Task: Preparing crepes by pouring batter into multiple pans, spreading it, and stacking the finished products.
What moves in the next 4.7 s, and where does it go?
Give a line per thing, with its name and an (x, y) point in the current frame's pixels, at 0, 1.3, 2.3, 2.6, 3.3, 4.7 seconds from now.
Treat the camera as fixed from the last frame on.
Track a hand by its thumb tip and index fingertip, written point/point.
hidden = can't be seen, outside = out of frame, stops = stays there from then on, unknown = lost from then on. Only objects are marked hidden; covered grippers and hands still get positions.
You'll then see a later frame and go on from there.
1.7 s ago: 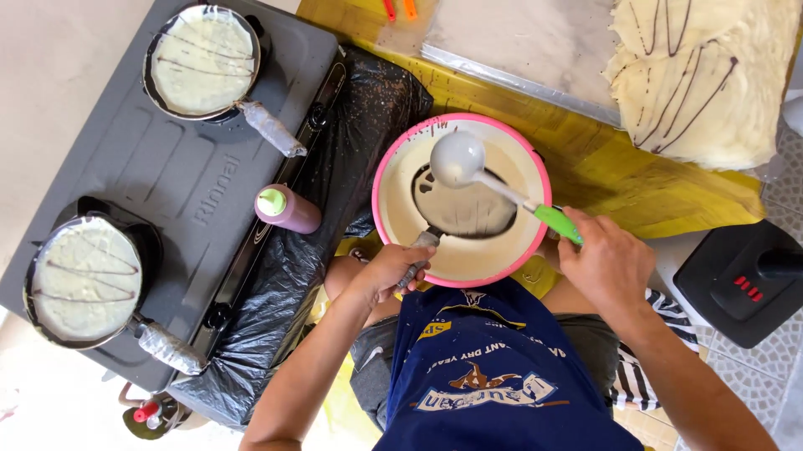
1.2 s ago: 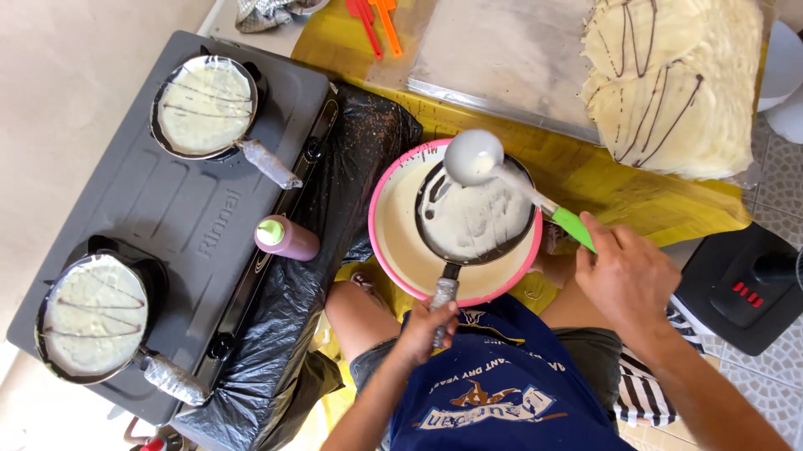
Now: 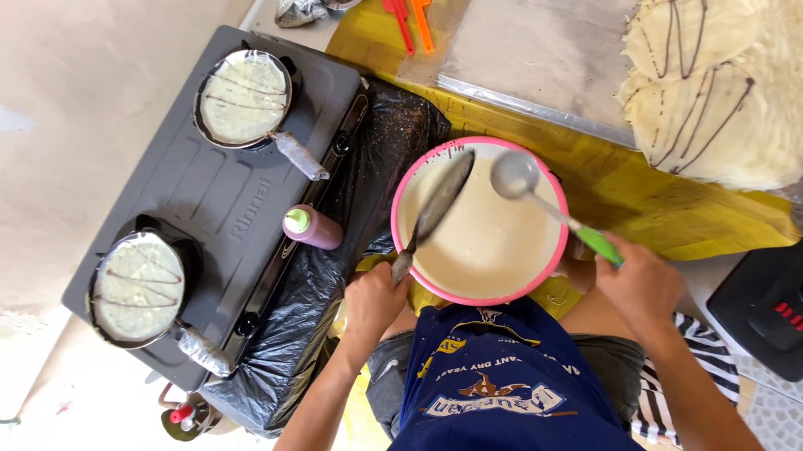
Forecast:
small black frying pan with wrapped handle: (444, 197) (457, 207) (241, 121) stops
small black frying pan with wrapped handle: (243, 98) (222, 104) (683, 68) (723, 49) outside (447, 237)
ladle with green handle: (556, 213) hidden (543, 295) stops
purple squeeze bottle with green cap: (312, 227) (312, 227) (312, 227) (312, 227) (312, 227) (485, 234)
left hand: (405, 276)/(386, 281) (444, 295)/(448, 305) (332, 229)/(385, 222) (408, 277)/(442, 290) (495, 253)/(489, 229) (455, 326)/(446, 335)
right hand: (605, 259)/(614, 236) (282, 145)/(287, 170) (670, 210)/(665, 216) (756, 153)/(780, 113) (665, 116)/(695, 79) (514, 256)/(513, 227)

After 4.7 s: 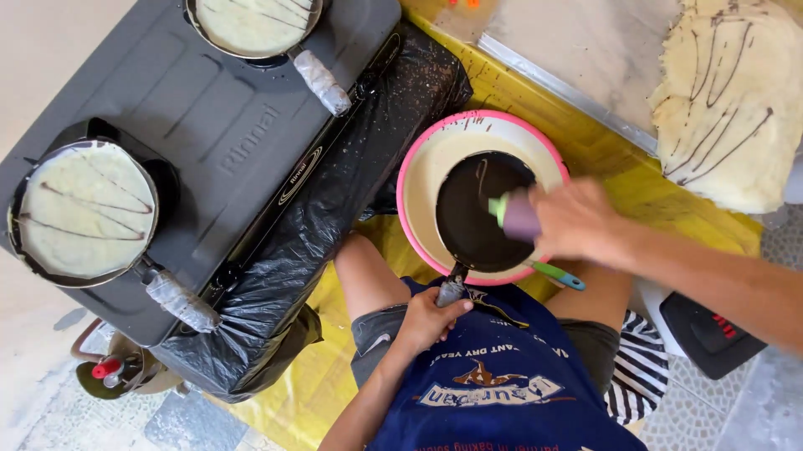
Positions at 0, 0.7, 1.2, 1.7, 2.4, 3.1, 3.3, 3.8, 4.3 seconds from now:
small black frying pan with wrapped handle: (489, 212) (284, 208) (328, 188) (365, 172) (682, 337) (375, 235) (400, 220) (438, 214) (454, 194)
ladle with green handle: (550, 271) (550, 271) (550, 271) (550, 271) (550, 271) (550, 271) (550, 271) (533, 255) (584, 232)
purple squeeze bottle with green cap: (521, 214) (441, 161) (344, 181) stops
red spatula: (453, 3) (453, 3) (453, 3) outside (701, 399) (463, 21) (453, 1) stops
left hand: (468, 304)/(453, 311) (348, 332)/(335, 337) unknown
right hand: (546, 242)/(546, 212) (418, 190)/(441, 143) (441, 78)/(437, 56) (505, 48)/(499, 32) (682, 419)/(689, 413) (479, 66)/(474, 45) (479, 70)/(477, 34) (549, 262)/(547, 268) (628, 258)/(628, 243)

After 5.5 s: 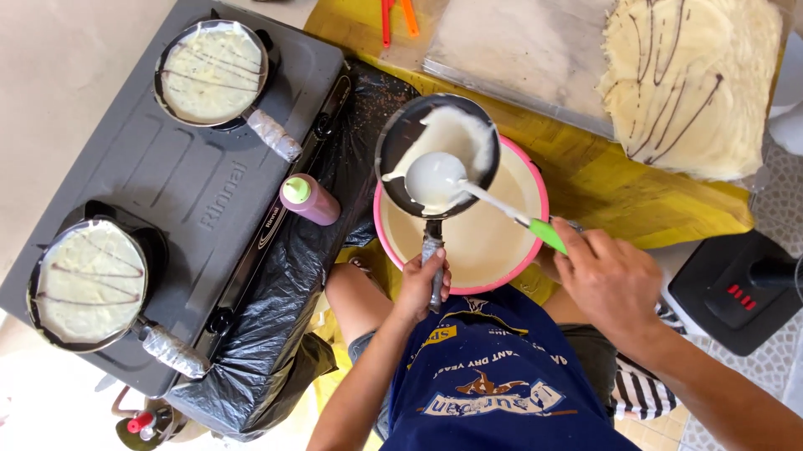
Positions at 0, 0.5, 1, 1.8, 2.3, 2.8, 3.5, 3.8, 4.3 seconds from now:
small black frying pan with wrapped handle: (437, 155) (477, 211) (498, 197) (451, 196) (467, 213) (449, 209) (92, 254) (95, 277) (114, 284)
small black frying pan with wrapped handle: (88, 284) (88, 284) (88, 284) (88, 284) (88, 284) (88, 284) (148, 120) (408, 134) (725, 47)
ladle with green handle: (494, 203) (508, 202) (549, 188) (524, 248) (511, 270) (539, 272) stops
left hand: (439, 249)/(442, 266) (445, 261)/(435, 277) (453, 282)/(446, 293) (412, 274)/(386, 284) (403, 272)/(390, 283) (381, 314)/(367, 299) (196, 305)/(217, 303) (162, 340)/(174, 324) (308, 324)/(349, 326)
right hand: (568, 243)/(557, 223) (551, 243)/(556, 221) (588, 241)/(598, 218) (558, 272)/(557, 255) (533, 283)/(529, 277) (354, 314)/(351, 300) (303, 212)/(262, 208) (517, 231)/(475, 218) (703, 183)/(741, 141)

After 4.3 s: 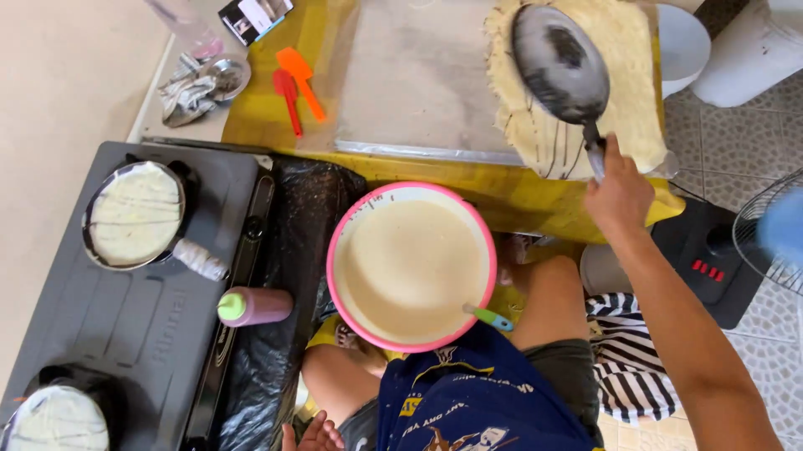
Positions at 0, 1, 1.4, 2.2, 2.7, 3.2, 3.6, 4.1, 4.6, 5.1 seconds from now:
small black frying pan with wrapped handle: (560, 64) (210, 342) (176, 427) (374, 283) (208, 362) (221, 359) (349, 288) (352, 272) (336, 262) (329, 245)
ladle with green handle: (486, 316) (486, 316) (486, 316) (486, 316) (486, 316) (474, 289) (465, 270) (466, 262) (408, 248) (384, 266)
purple squeeze bottle with green cap: (255, 306) (244, 305) (239, 305) (419, 265) (302, 269) (265, 305) (238, 331) stops
left hand: (283, 420)/(324, 410) (365, 394)/(357, 382) outside (404, 372)/(407, 380) (315, 448)/(317, 447) outside/(334, 449) (371, 369)/(369, 396) (350, 341)/(345, 358) (338, 330)/(350, 345) (374, 335)/(383, 340)
right hand: (595, 182)/(610, 138) (345, 386)/(347, 380) (241, 329)/(243, 276) (442, 284)/(437, 244) (305, 298)/(295, 247) (373, 314)/(367, 284) (496, 272)/(494, 270) (535, 264)/(525, 247) (495, 261)/(473, 236) (482, 275)/(454, 254)

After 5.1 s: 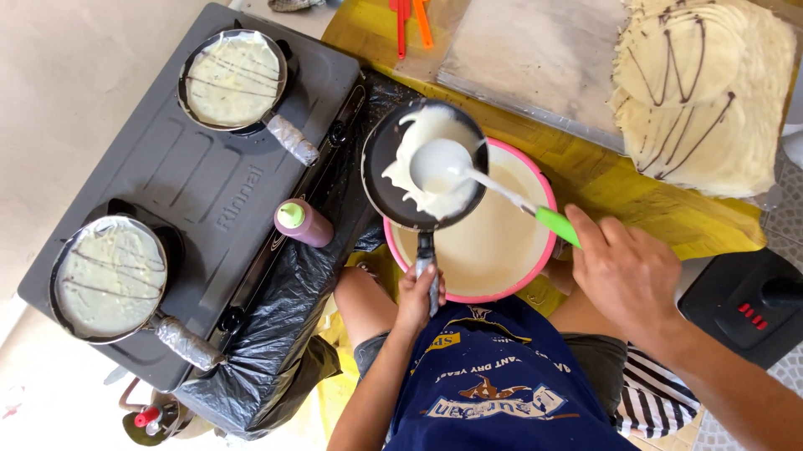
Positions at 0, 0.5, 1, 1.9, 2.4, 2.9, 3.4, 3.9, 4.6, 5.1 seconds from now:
small black frying pan with wrapped handle: (232, 80) (232, 80) (232, 80) (232, 80) (232, 80) (235, 78) outside (723, 60) (562, 57) (234, 264)
small black frying pan with wrapped handle: (424, 164) (483, 206) (501, 195) (468, 201) (455, 195) (433, 192) (230, 64) (239, 78) stops
ladle with green handle: (504, 192) (524, 195) (572, 193) (528, 264) (526, 272) (536, 274) (546, 276) stops
left hand: (431, 267)/(437, 274) (446, 248)/(440, 268) (448, 275)/(443, 286) (409, 264)/(401, 273) (403, 270)/(402, 271) (426, 275)/(428, 285) (288, 128)/(301, 135) (352, 219)/(404, 228) (505, 251)/(495, 225) (333, 356)/(320, 340)
right hand: (592, 234)/(576, 203) (572, 248)/(573, 222) (610, 258)/(616, 230) (561, 289)/(554, 274) (537, 264)/(546, 261) (278, 117)/(274, 137) (516, 101)/(481, 94) (686, 199)/(703, 176) (586, 197)/(571, 193) (343, 235)/(347, 207)

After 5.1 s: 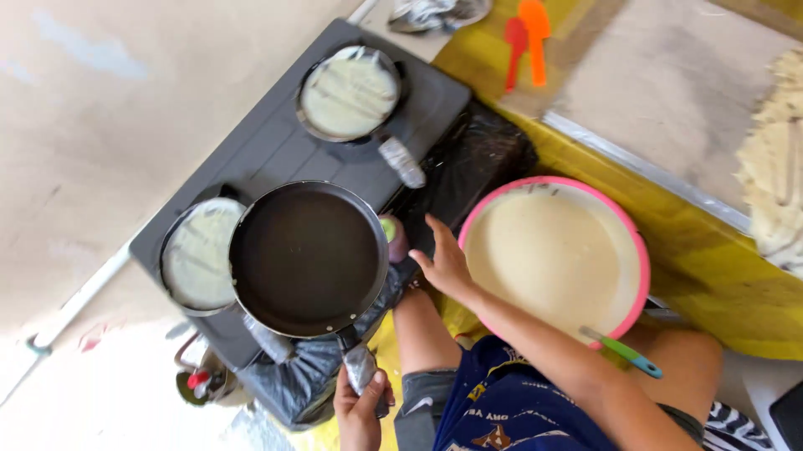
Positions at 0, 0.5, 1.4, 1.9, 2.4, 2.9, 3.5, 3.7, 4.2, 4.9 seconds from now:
small black frying pan with wrapped handle: (309, 259) (408, 250) (511, 250) (249, 267) (509, 259) (528, 241) (524, 225) (520, 231) (542, 202) (590, 262)
ladle with green handle: (619, 350) (619, 350) (619, 350) (619, 350) (607, 327) (667, 296) (635, 262) (632, 244) (616, 276) (659, 268)
purple squeeze bottle with green cap: (394, 237) (503, 253) (631, 272) (394, 226) stops
left hand: (381, 374)/(370, 354) (423, 354)/(422, 361) (481, 350)/(479, 354) (362, 381)/(354, 376) (482, 350)/(466, 362) (478, 302)/(449, 306) (482, 283)/(478, 303) (467, 292)/(473, 315) (513, 298)/(514, 312) (522, 316)/(511, 326)
right hand: (414, 257)/(424, 230) (493, 277)/(506, 222) (603, 275)/(639, 243) (392, 258)/(412, 207) (623, 338)/(624, 341) (743, 342)/(728, 312) (702, 320)/(690, 286) (698, 307)/(686, 275) (703, 341)/(672, 309) (680, 331)/(686, 310)

